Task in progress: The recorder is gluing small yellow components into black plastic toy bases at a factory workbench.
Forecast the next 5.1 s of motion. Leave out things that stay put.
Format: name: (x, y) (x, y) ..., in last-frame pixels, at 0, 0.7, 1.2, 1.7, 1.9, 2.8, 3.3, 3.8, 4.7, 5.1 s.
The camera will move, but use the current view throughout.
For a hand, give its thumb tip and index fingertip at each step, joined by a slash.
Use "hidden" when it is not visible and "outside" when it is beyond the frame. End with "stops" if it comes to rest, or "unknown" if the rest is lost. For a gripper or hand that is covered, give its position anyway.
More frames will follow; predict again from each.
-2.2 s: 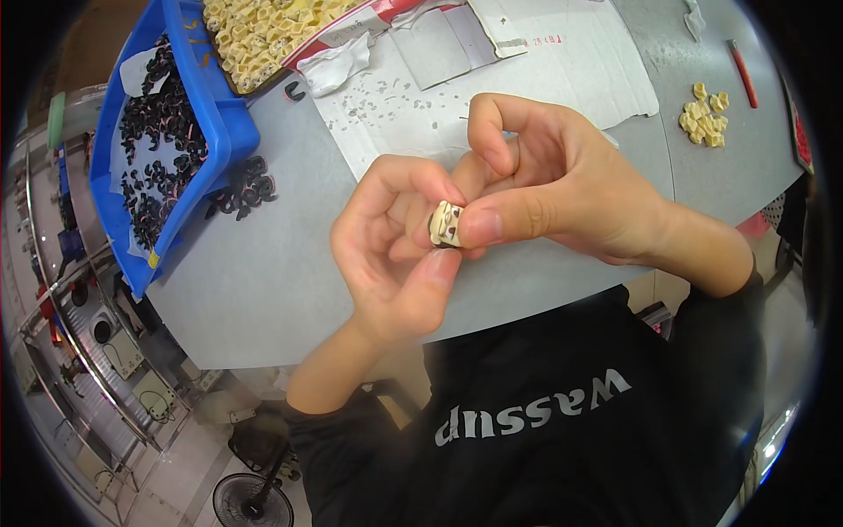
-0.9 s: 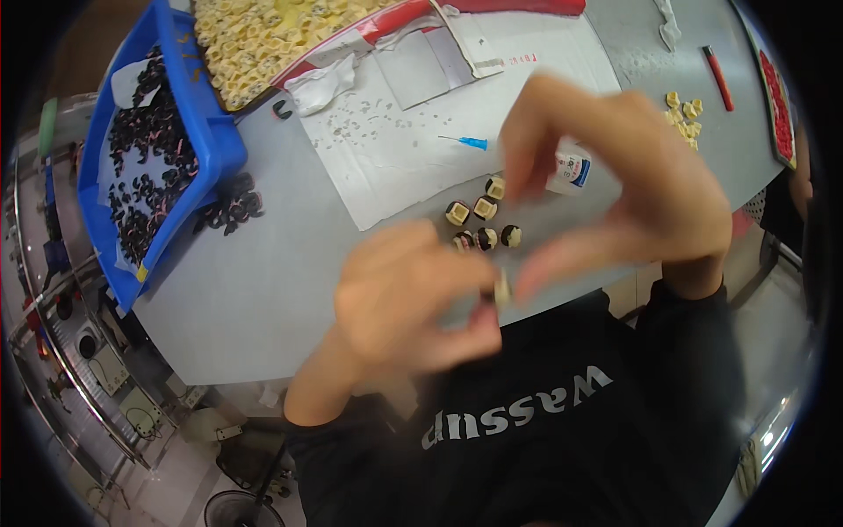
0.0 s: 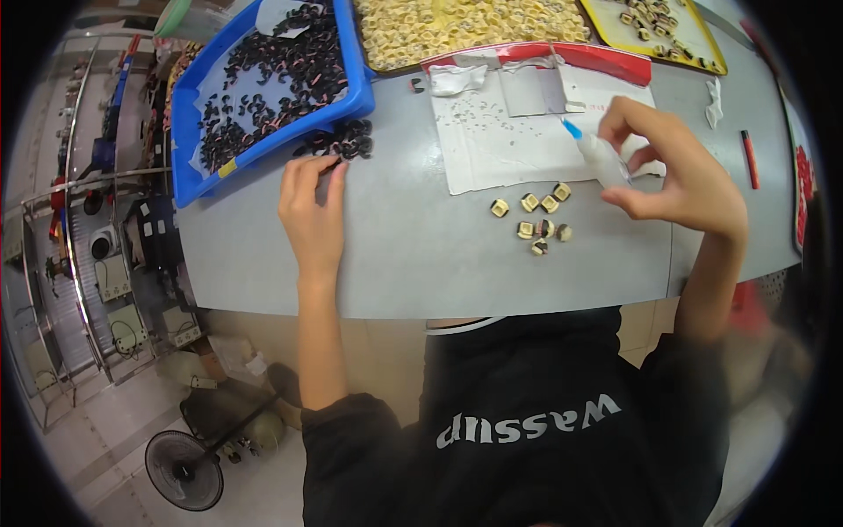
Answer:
glue bottle with blue nozzle: (603, 161) (624, 62) (630, 76) (610, 97) (602, 102) (595, 108) (597, 104) (599, 104) (609, 97) (719, 87)
black C-shaped toy base: (335, 161) (435, 170) (531, 188) (530, 202) (531, 202) (528, 202) (527, 203) (531, 201) (526, 191) (511, 187)
left hand: (338, 171)/(332, 162) (476, 135)/(480, 119) (525, 198)/(532, 173) (536, 224)/(531, 178) (537, 223)/(524, 161) (537, 227)/(514, 158) (536, 226)/(512, 156) (539, 225)/(511, 150) (533, 210)/(502, 140) (516, 199)/(481, 137)
right hand: (617, 200)/(618, 149) (651, 47)/(602, 37) (669, 66)/(613, 46) (653, 65)/(591, 68) (639, 70)/(582, 76) (621, 82)/(575, 89) (621, 84)/(591, 90) (631, 79)/(595, 82) (640, 61)/(598, 73) (754, 57)/(723, 32)

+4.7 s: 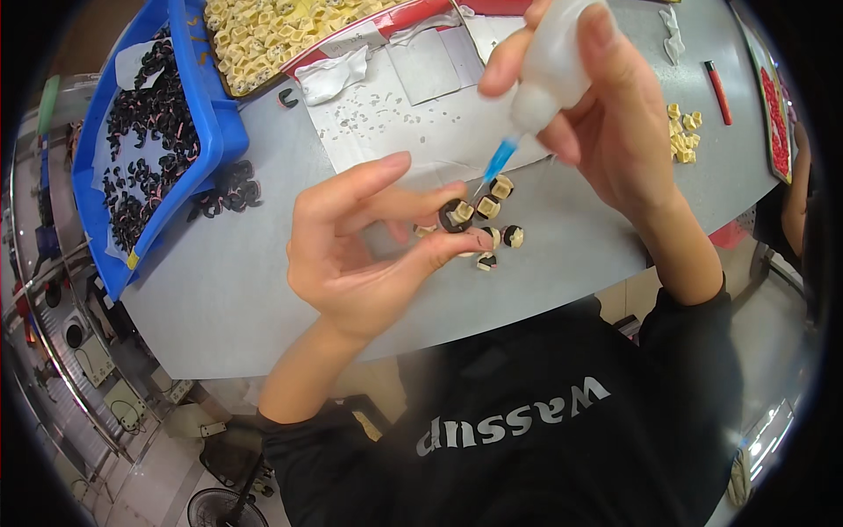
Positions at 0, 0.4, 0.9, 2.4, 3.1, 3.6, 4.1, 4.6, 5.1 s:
glue bottle with blue nozzle: (558, 61) (717, 36) (642, 61) stops
black C-shaped toy base: (453, 216) (433, 208) (426, 209) (479, 246) (478, 237) (480, 263) (480, 271) (490, 287) (496, 302)
small yellow toy component: hidden hidden hidden (510, 206) (497, 231) (494, 259) (489, 266) (498, 284) (502, 306)
left hand: (468, 230)/(401, 160) (444, 217)/(375, 158) (438, 212)/(381, 163) (490, 255)/(448, 210) (483, 253)/(451, 198) (490, 254)/(481, 232) (493, 266)/(486, 237) (500, 281)/(479, 270) (491, 301)/(487, 293)

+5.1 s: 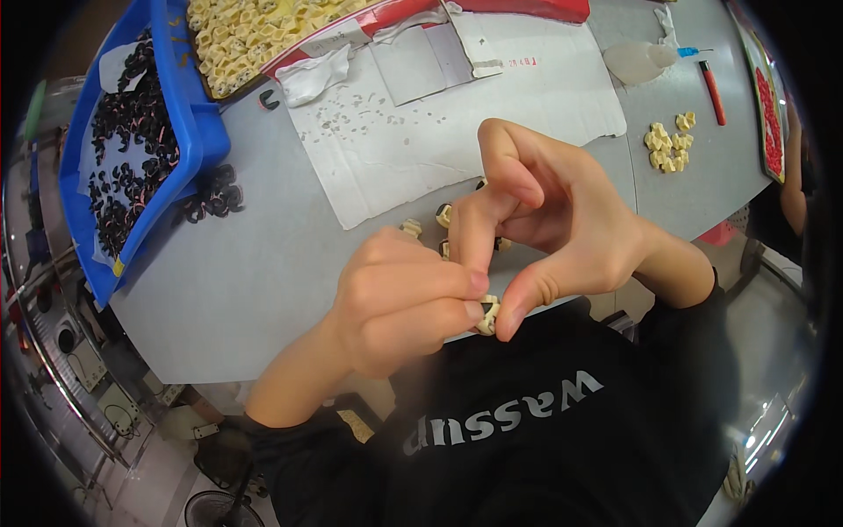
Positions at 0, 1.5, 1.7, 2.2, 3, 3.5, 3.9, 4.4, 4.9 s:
black C-shaped toy base: (482, 312) hidden hidden hidden (438, 233) (436, 229) (429, 252) (438, 293) (439, 298)
small yellow toy component: (489, 316) (494, 329) (490, 325) (497, 324) (452, 231) (443, 226) (439, 250) (451, 290) (452, 295)
left hand: (478, 310)/(473, 302) (477, 321)/(476, 324) (469, 314)/(477, 325) (475, 321)/(475, 329) (468, 252)/(434, 193) (442, 246)/(431, 197) (431, 257)/(435, 223) (456, 281)/(441, 259) (466, 290)/(446, 269)
right hand: (507, 343)/(533, 192) (509, 348)/(539, 211) (503, 342)/(538, 209) (504, 337)/(551, 214) (482, 229)/(485, 183) (471, 224)/(484, 188) (470, 257)/(494, 185) (477, 296)/(498, 207) (481, 308)/(495, 214)

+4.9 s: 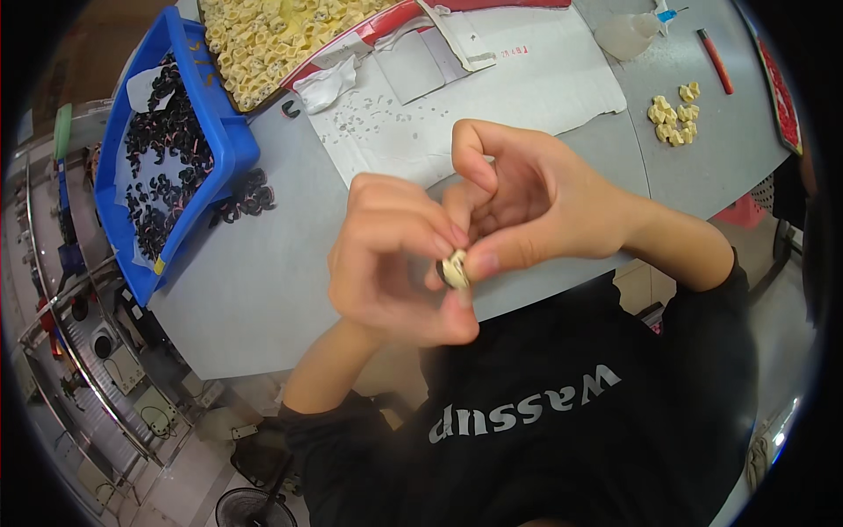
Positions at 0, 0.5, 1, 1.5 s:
black C-shaped toy base: (444, 271) (435, 234) (434, 236) (432, 247)
small yellow toy component: (456, 269) (445, 231) (443, 233) (441, 246)
left hand: (473, 265)/(447, 243) (444, 244)/(433, 207) (441, 246)/(433, 206) (448, 254)/(433, 216)
right hand: (483, 280)/(491, 192) (467, 238)/(477, 177) unknown

